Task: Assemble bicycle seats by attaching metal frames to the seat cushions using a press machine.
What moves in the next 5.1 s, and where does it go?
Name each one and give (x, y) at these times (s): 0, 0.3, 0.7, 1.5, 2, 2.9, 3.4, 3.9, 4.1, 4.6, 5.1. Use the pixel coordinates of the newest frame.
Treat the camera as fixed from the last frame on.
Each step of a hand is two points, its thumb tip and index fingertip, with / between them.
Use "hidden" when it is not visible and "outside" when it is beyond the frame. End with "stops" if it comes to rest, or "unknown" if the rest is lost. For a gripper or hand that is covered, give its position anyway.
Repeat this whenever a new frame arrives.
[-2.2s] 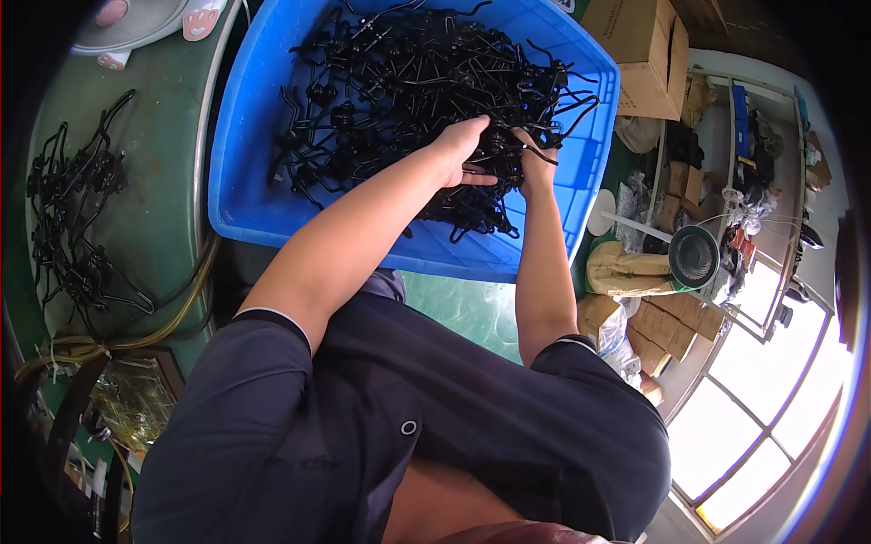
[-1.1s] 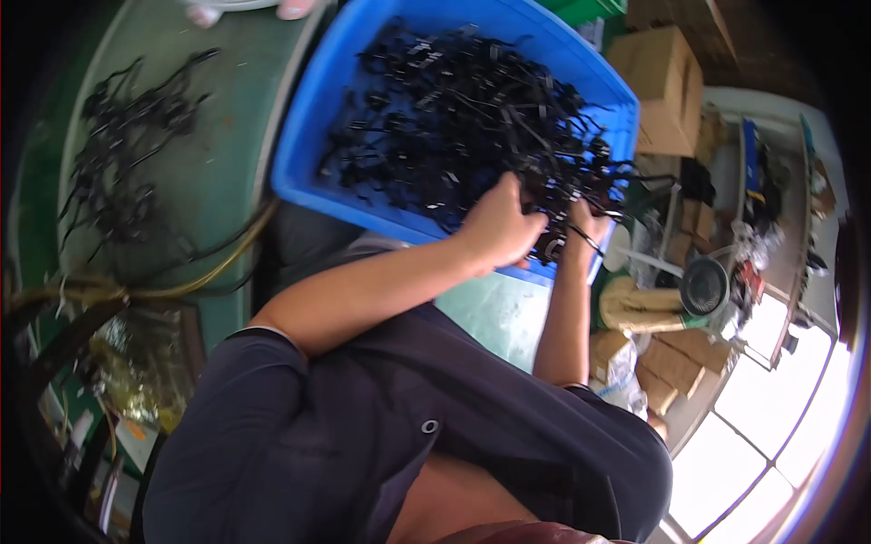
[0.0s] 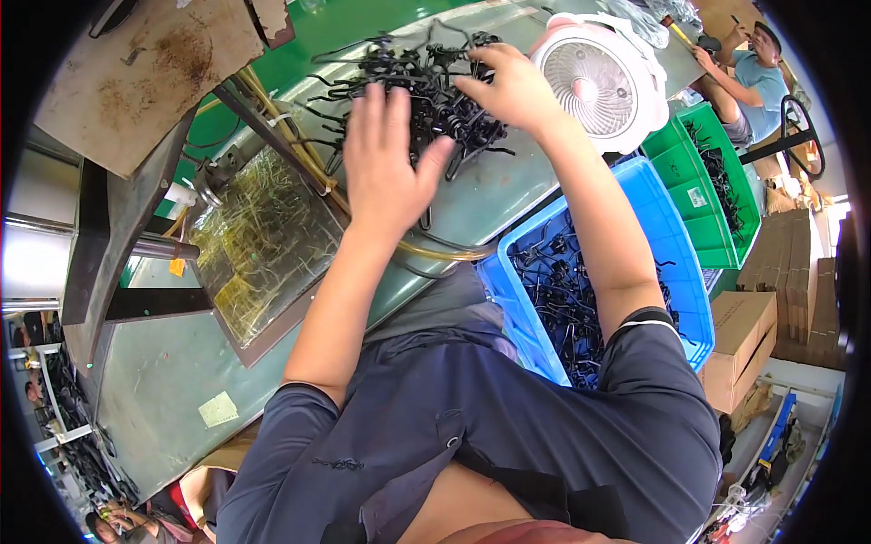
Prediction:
bunch of black metal seat frames: (422, 95) (412, 100) (400, 96) hidden hidden hidden hidden hidden hidden hidden hidden
black metal seat frame: hidden (502, 18) (502, 18) outside outside hidden hidden hidden hidden (367, 214) (359, 263)
black bicycle seat: hidden hidden hidden hidden hidden hidden hidden hidden outside outside (211, 380)
left hand: (445, 143)/(390, 92) (442, 180)/(410, 132) (453, 164)/(417, 120) (337, 323)/(329, 309) (338, 322)/(334, 309) (271, 485)/(258, 483) (273, 518)/(266, 518) (339, 541)/outside outside outside (294, 336)/(276, 310)
right hand: (457, 86)/(477, 54) (461, 119)/(471, 84) (430, 69)/(434, 48) (482, 2)/(484, 2) (426, 1)/outside (343, 25)/(345, 28) (383, 9)/(402, 15) outside outside (367, 215)/(353, 165) (358, 273)/(348, 238)

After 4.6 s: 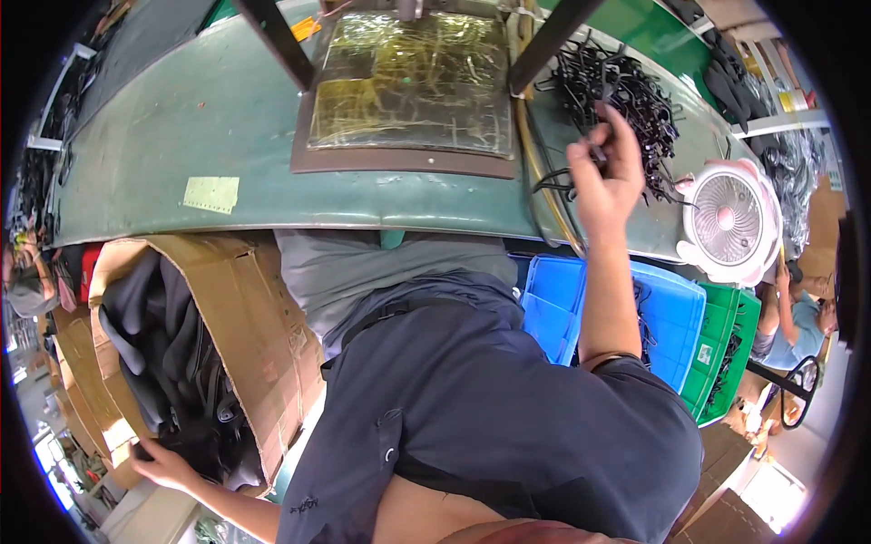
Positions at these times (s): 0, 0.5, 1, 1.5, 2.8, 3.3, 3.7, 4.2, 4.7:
black metal seat frame: (595, 150) (554, 174) (520, 162) (437, 170) (413, 167) (414, 80) (419, 35) (425, 44) (562, 142)
black bicycle seat: (174, 449) (284, 139) (384, 165) (392, 162) (387, 167) (408, 118) (405, 75) (410, 76) (568, 221)
left hand: (138, 433)/(128, 435) (415, 175)/(424, 139) (363, 136)/(357, 102) (368, 112)/(357, 99) (346, 118)/(361, 114) (388, 124)/(380, 109) (394, 74)/(381, 83) (395, 79)/(371, 51) (447, 132)/(465, 118)
right hand: (566, 147)/(596, 108) (510, 180)/(535, 147) (482, 180)/(518, 132) (420, 193)/(422, 137) (404, 195)/(387, 148) (420, 136)/(426, 83) (422, 83)/(434, 60) (412, 71)/(461, 47) (530, 160)/(550, 130)

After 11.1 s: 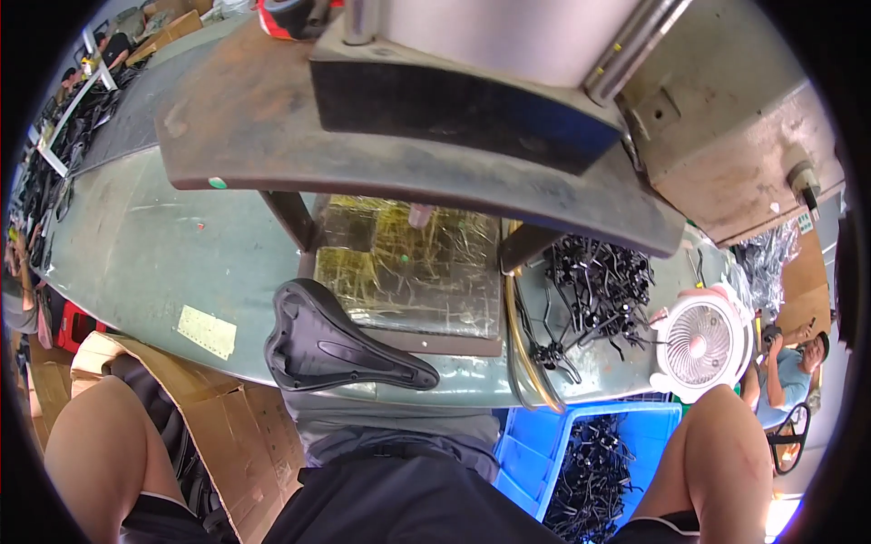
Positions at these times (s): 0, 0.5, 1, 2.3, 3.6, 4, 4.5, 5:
black bicycle seat: (333, 350) (333, 350) (333, 350) (403, 343) (391, 254) (397, 256) (519, 388) hidden
black metal seat frame: (547, 354) (547, 354) (547, 354) (425, 381) (399, 234) (404, 234) (520, 334) hidden

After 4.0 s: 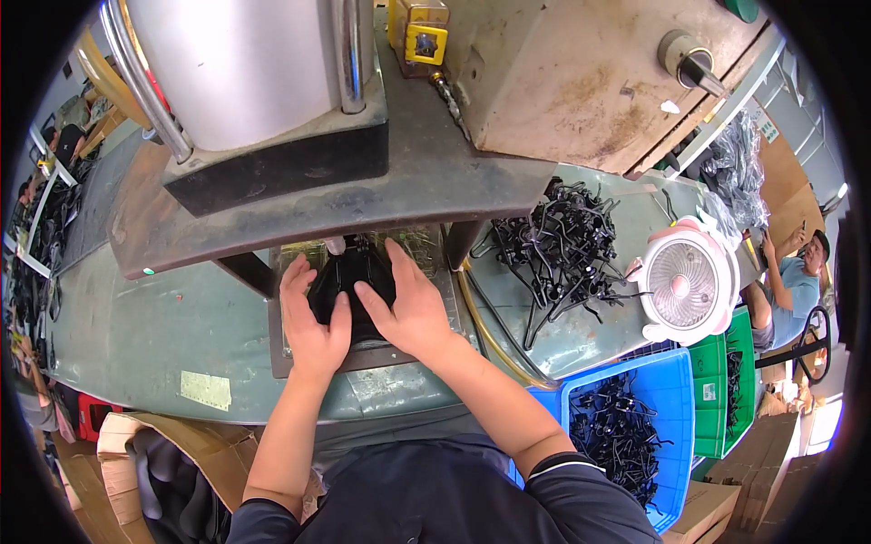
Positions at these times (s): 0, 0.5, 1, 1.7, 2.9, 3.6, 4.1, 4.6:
black bicycle seat: (354, 283) (505, 377) hidden hidden hidden hidden hidden hidden
black metal seat frame: (354, 261) (491, 325) hidden hidden hidden hidden hidden hidden
black bicycle seat: hidden hidden hidden hidden (342, 372) (366, 369) (355, 376) (368, 375)
black metal seat frame: hidden hidden hidden (556, 292) (524, 344) (395, 396) (381, 400) hidden
left hand: (340, 292)/(315, 268) (389, 367)/(405, 338) (196, 405)/(190, 386) (239, 491)/(214, 491) (400, 368)/(393, 341) (307, 344)/(315, 332) (306, 340)/(319, 333) (349, 361)/(343, 338)
right hand: (361, 288)/(394, 241) (493, 337)/(500, 312) (526, 240)/(539, 218) (565, 293)/(560, 283) (496, 364)/(508, 313) (390, 407)/(374, 365) (379, 409)/(352, 371) (390, 378)/(356, 353)

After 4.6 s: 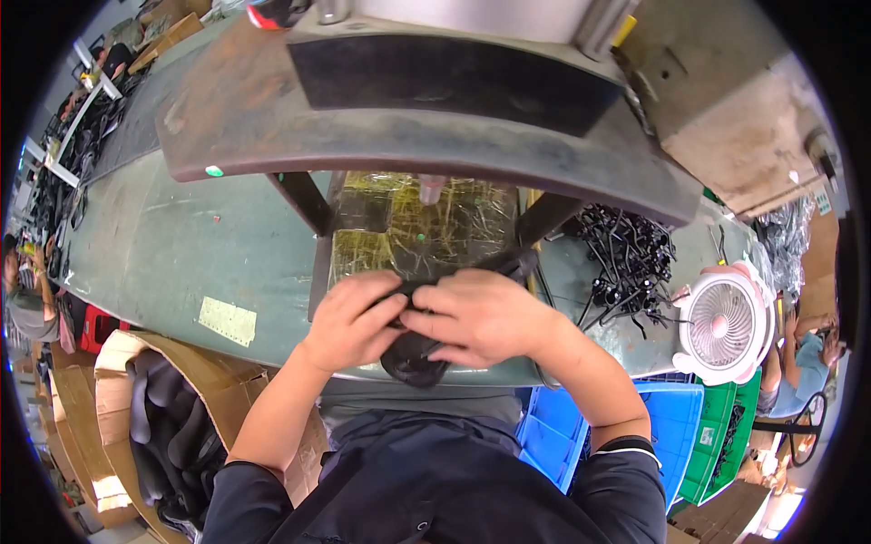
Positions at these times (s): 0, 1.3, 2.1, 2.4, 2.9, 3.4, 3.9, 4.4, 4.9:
black bicycle seat: (419, 340) (429, 255) hidden hidden hidden hidden hidden hidden hidden
black bicycle seat: hidden hidden hidden hidden (143, 411) (139, 401) (384, 327) (414, 360) (416, 357)
black metal seat frame: hidden hidden hidden hidden (621, 296) (586, 324) (635, 326) (456, 387) (449, 390)
left hand: (399, 320)/(402, 296) (396, 248)/(386, 212) (258, 318)/(261, 304) (135, 398)/(122, 395) (194, 449)/(164, 449) (157, 423)/(146, 433) (379, 382)/(361, 384) (390, 324)/(385, 304) (374, 311)/(377, 306)
right hand: (441, 347)/(414, 315) (454, 265)/(476, 224) (593, 212)/(595, 186) (558, 231)/(557, 229) (655, 280)/(650, 271) (593, 339)/(597, 290) (609, 344)/(630, 302) (446, 396)/(448, 350) (444, 398)/(439, 354)

